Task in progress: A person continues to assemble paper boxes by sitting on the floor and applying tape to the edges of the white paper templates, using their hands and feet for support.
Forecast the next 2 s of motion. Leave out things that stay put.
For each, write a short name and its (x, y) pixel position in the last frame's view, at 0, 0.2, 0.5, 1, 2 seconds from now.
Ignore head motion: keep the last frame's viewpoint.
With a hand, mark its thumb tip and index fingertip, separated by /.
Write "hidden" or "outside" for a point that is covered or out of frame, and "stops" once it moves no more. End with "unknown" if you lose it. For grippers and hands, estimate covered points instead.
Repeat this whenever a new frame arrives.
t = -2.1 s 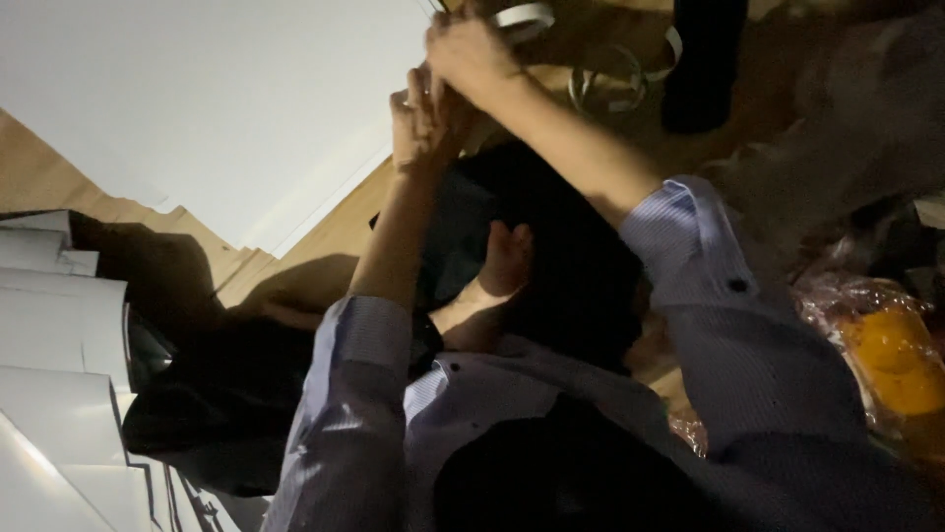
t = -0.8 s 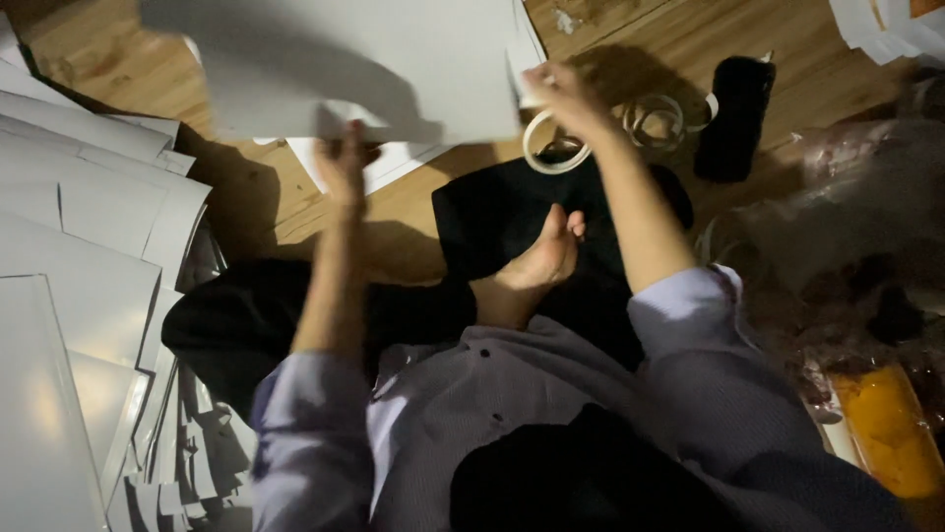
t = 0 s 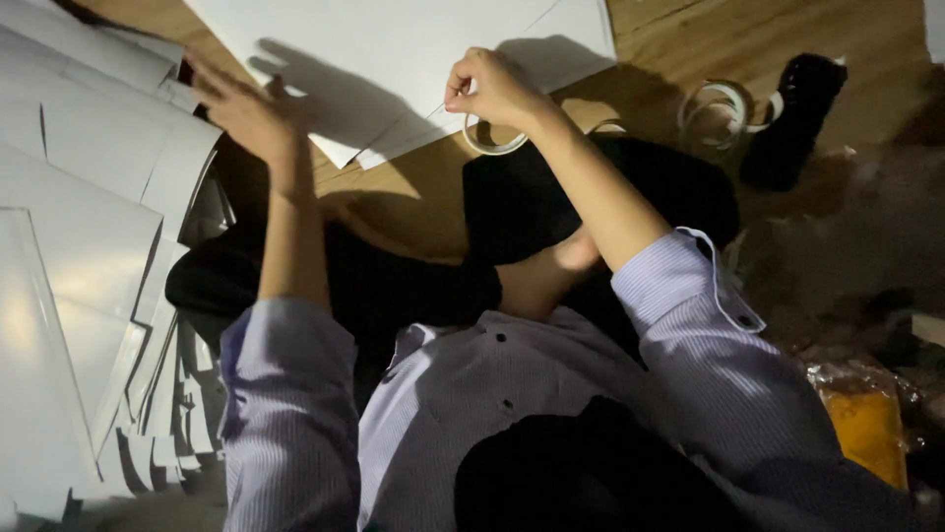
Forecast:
roll of white tape: (498, 121) (478, 117) stops
white paper box template: (399, 56) (399, 56) (402, 70) (403, 76) (396, 72)
left hand: (279, 88)/(208, 64) (396, 161)/(379, 111) (402, 167)/(403, 134) (408, 185)/(404, 138) (413, 159)/(423, 109)
right hand: (448, 106)/(455, 104) (427, 101)/(430, 102) (419, 100)/(424, 103) (423, 98)/(428, 99) (431, 95)/(431, 99)

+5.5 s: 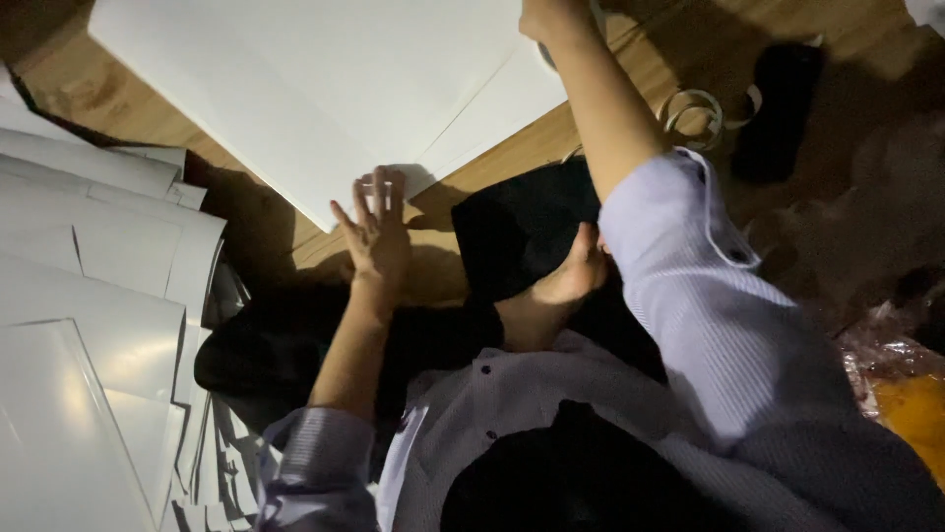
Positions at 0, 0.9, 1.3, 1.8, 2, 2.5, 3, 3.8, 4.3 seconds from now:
roll of white tape: hidden (540, 131) (540, 134) (535, 138) (539, 134) (557, 71) (545, 177) (559, 174) (554, 210)
white paper box template: (325, 81) (368, 103) (366, 101) (367, 103) (370, 108) (372, 114) (378, 106) (283, 103) (45, 323)
left hand: (402, 222)/(393, 176) (416, 179)/(343, 169) (503, 159)/(484, 109) (508, 156)/(483, 108) (503, 157)/(486, 105) (496, 156)/(486, 104) (284, 177)/(257, 190) (38, 174)/(45, 183) outside

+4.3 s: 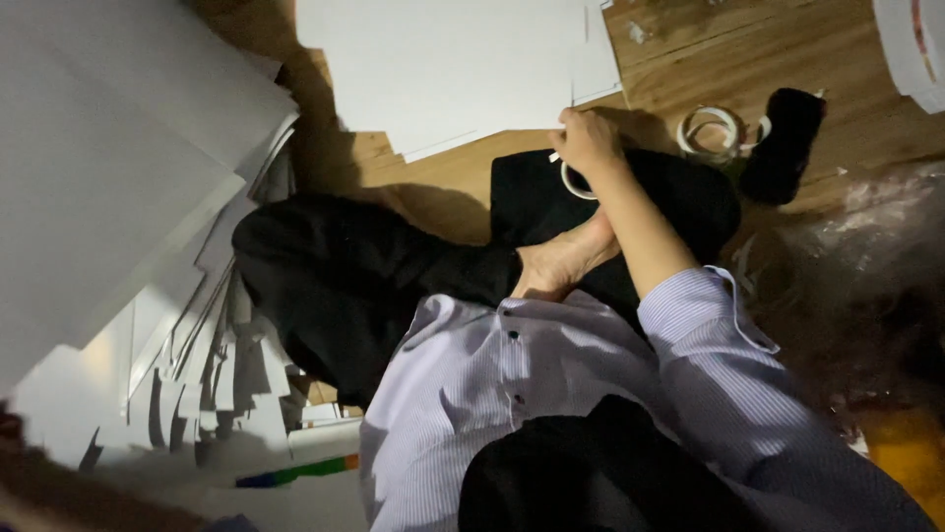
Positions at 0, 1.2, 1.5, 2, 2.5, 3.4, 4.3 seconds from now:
roll of white tape: (588, 170) (601, 151) (591, 152) (502, 118) (443, 130) (432, 141) (459, 121)
white paper box template: (103, 185) (136, 216) stops
white paper box template: (450, 62) (449, 50) (476, 20) outside (447, 28) (447, 41) (438, 31)
left hand: (12, 379)/outside (358, 105)/(330, 107) (368, 102)/(359, 110) (396, 97)/(396, 105) (402, 135)/(399, 124) (407, 143)/(400, 128) (407, 132)/(397, 121)
right hand: (550, 133)/(561, 125) (581, 97)/(592, 88) (561, 94)/(577, 91) (480, 94)/(481, 96) (411, 113)/(415, 116) (402, 114)/(408, 114) (422, 102)/(423, 94)

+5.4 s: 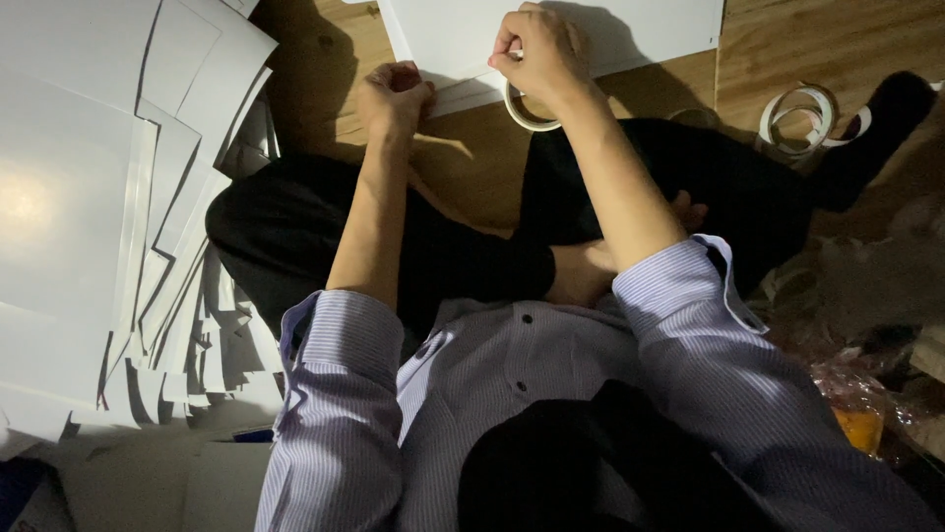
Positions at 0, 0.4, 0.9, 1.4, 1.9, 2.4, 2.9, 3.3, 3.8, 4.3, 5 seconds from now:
roll of white tape: (537, 98) (537, 97) (529, 103) (514, 107) (611, 91) (604, 96) (601, 96) (606, 105) (757, 56) (734, 64) (730, 65)
white paper box template: (554, 33) (555, 34) (550, 34) (543, 29) (532, 29) (531, 31) (532, 33) (533, 11) (533, 1) stops
left hand: (430, 91)/(420, 73) (430, 91)/(420, 73) (418, 84)/(410, 68) (500, 134)/(459, 62) (492, 142)/(459, 67) (484, 147)/(458, 65) (487, 150)/(459, 67) (595, 115)/(577, 39) (599, 123)/(575, 44) stops
right hand: (491, 58)/(502, 55) (490, 60)/(503, 57) (483, 62)/(495, 57) (473, 68)/(490, 47) (567, 50)/(581, 47) (571, 45)/(577, 47) (567, 44)/(575, 46) (584, 48)/(597, 25) (724, 18)/(725, 27) (723, 7)/(726, 17) (718, 11)/(720, 15)

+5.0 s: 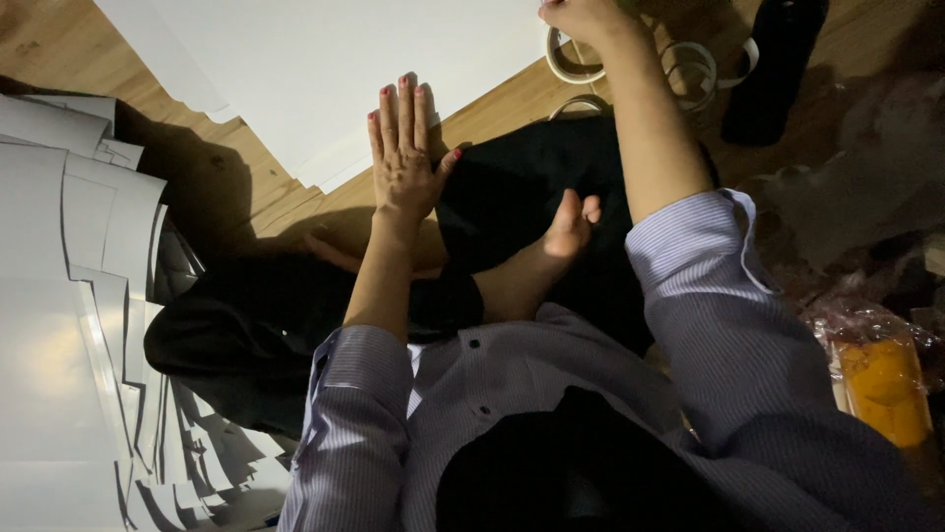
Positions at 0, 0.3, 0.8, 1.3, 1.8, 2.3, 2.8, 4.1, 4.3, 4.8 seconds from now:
roll of white tape: (579, 52) (579, 50) (574, 51) (588, 46) (609, 14) (556, 105) (529, 168) (426, 124) stops
white paper box template: (354, 71) (354, 70) (348, 69) (346, 41) (346, 41) (342, 31) (321, 56) (349, 88) (350, 89) (336, 95)
left hand: (466, 149)/(419, 90) (465, 151)/(418, 89) (467, 147)/(417, 87) (536, 97)/(541, 33) (551, 62)/(542, 26) (351, 82)/(288, 104) (343, 122)/(317, 125) (349, 176)/(344, 141) (353, 173)/(347, 143) (368, 148)/(342, 124)
right hand: (542, 10)/(551, 10) (540, 11)/(554, 8) (541, 8)/outside (553, 8)/(553, 11) (552, 12)/(555, 3) (476, 55)/outside (442, 136)/(482, 102) (371, 117)/(381, 119) (374, 111)/(385, 116) (368, 119)/(372, 117)

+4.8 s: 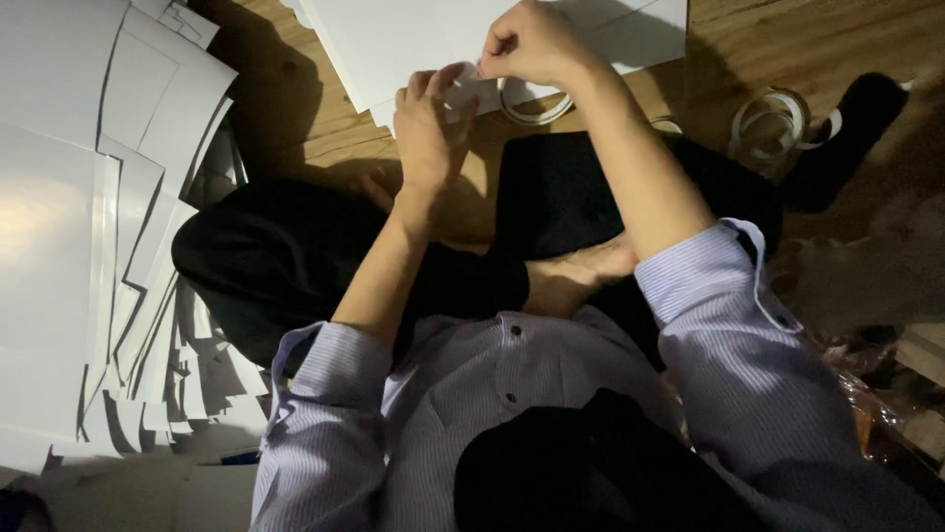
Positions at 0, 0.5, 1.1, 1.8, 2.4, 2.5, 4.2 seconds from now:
roll of white tape: (534, 93) (545, 65) (537, 87) (535, 79) (537, 73) (539, 71) hidden
white paper box template: (465, 37) (465, 37) (462, 33) (459, 34) (461, 34) (463, 33) outside
left hand: (471, 103)/(455, 69) (458, 97)/(454, 97) (445, 140)/(454, 92) (453, 158)/(457, 89) (455, 147)/(466, 87) (455, 152)/(468, 93) (453, 138)/(464, 79)

